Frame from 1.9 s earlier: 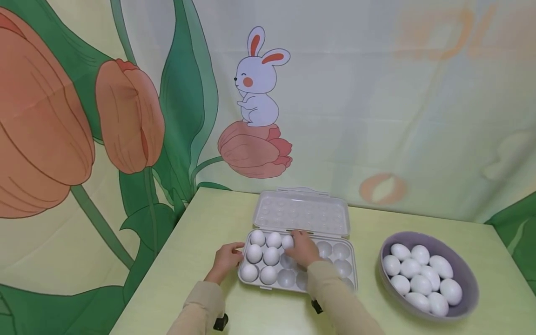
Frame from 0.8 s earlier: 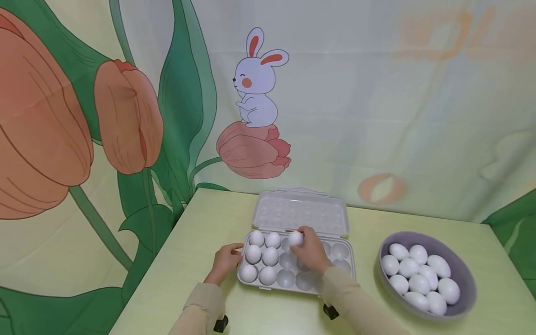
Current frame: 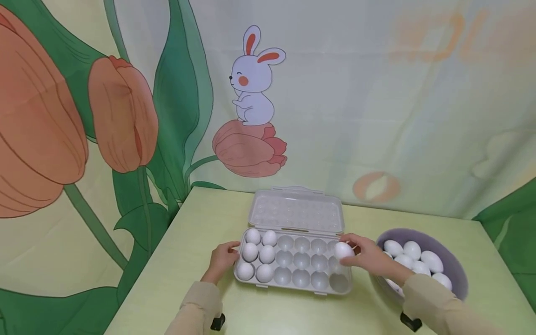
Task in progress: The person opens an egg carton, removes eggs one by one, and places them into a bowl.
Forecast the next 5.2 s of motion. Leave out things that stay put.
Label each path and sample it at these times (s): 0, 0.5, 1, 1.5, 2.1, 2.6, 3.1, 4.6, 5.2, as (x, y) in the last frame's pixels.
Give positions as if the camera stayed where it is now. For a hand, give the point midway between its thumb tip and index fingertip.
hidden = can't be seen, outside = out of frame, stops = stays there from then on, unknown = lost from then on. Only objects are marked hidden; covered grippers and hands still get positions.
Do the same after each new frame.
white egg: (343, 251) (401, 258) (427, 259) (432, 264) (434, 264) (435, 265) hidden (447, 267) (447, 267)
right hand: (325, 242) (374, 249) (402, 252) (410, 255) (412, 252) (414, 253) (407, 247) (256, 258) (257, 260)

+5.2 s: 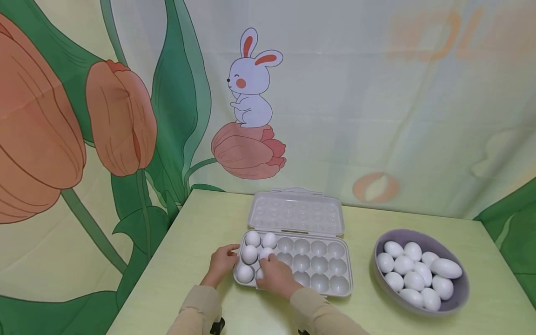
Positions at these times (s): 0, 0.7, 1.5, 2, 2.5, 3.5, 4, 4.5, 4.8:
white egg: (260, 274) (283, 249) (369, 225) (399, 233) (407, 238) stops
right hand: (257, 263) (274, 241) (349, 217) (376, 223) (384, 229) (386, 232) (386, 229) (377, 210) (348, 206)

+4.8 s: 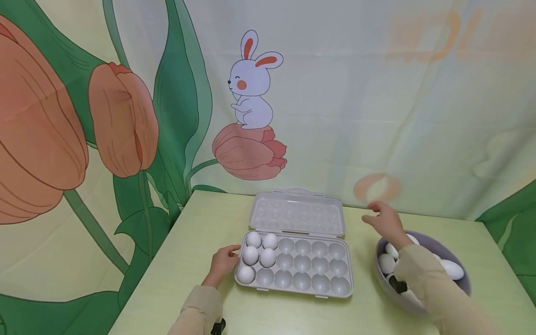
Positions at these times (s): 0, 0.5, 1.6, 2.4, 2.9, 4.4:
white egg: (267, 258) (267, 258) (267, 257) (266, 253) (287, 239) (396, 258)
right hand: (349, 207) (297, 225) (262, 247) (261, 245) (278, 232) (377, 249)

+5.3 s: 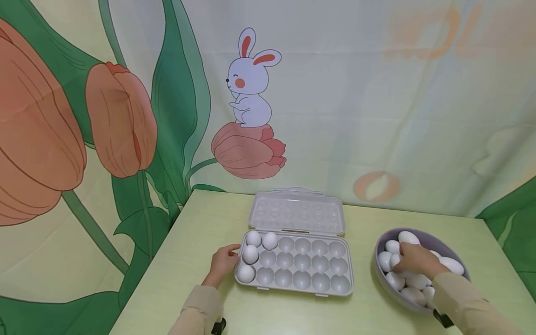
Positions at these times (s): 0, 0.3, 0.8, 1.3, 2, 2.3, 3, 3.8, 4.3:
right hand: (377, 253) (376, 253) (372, 245) (328, 219) (275, 226) (264, 232) (260, 234) (261, 233) (264, 225)

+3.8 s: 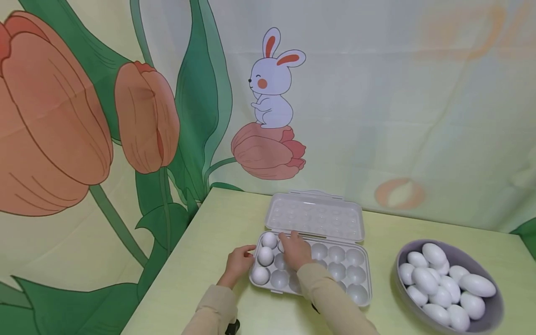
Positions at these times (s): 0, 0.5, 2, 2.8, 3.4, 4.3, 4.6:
white egg: (281, 245) (287, 235) (432, 240) (449, 265) (449, 269) stops
right hand: (276, 235) (279, 227) (405, 228) (424, 253) (426, 257) stops

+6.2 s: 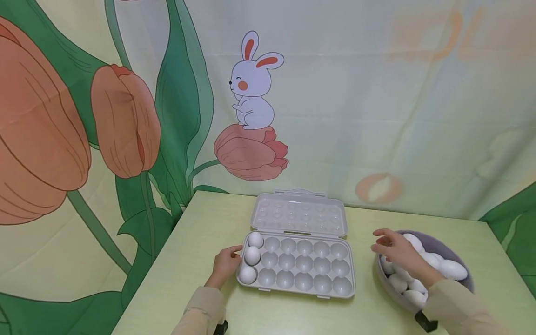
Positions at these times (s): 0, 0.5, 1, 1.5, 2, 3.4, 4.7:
plastic egg carton with lid: (297, 246) (297, 246) (298, 247) (303, 251) (308, 256) stops
left hand: (238, 243) (238, 243) (239, 243) (242, 246) (245, 251) (249, 257) (249, 257)
right hand: (354, 231) (339, 253) (340, 257) (345, 263) (351, 268) (285, 267) (249, 274)

